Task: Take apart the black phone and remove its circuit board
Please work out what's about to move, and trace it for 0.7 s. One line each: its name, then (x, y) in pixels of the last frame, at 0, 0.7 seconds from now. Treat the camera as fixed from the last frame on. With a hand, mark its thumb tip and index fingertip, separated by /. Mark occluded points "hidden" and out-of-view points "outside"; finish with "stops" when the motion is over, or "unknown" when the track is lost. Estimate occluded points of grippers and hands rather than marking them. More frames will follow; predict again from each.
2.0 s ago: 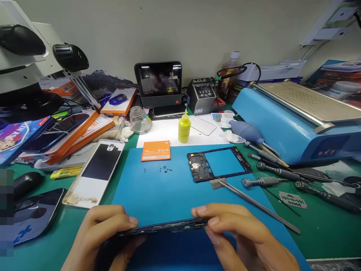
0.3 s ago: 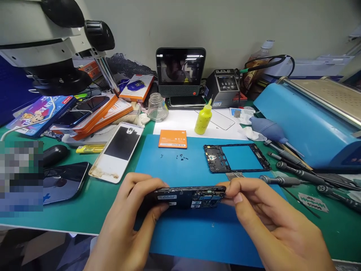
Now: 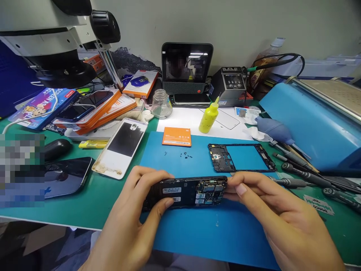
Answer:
right hand: (234, 181)/(227, 180) (229, 179)/(221, 171)

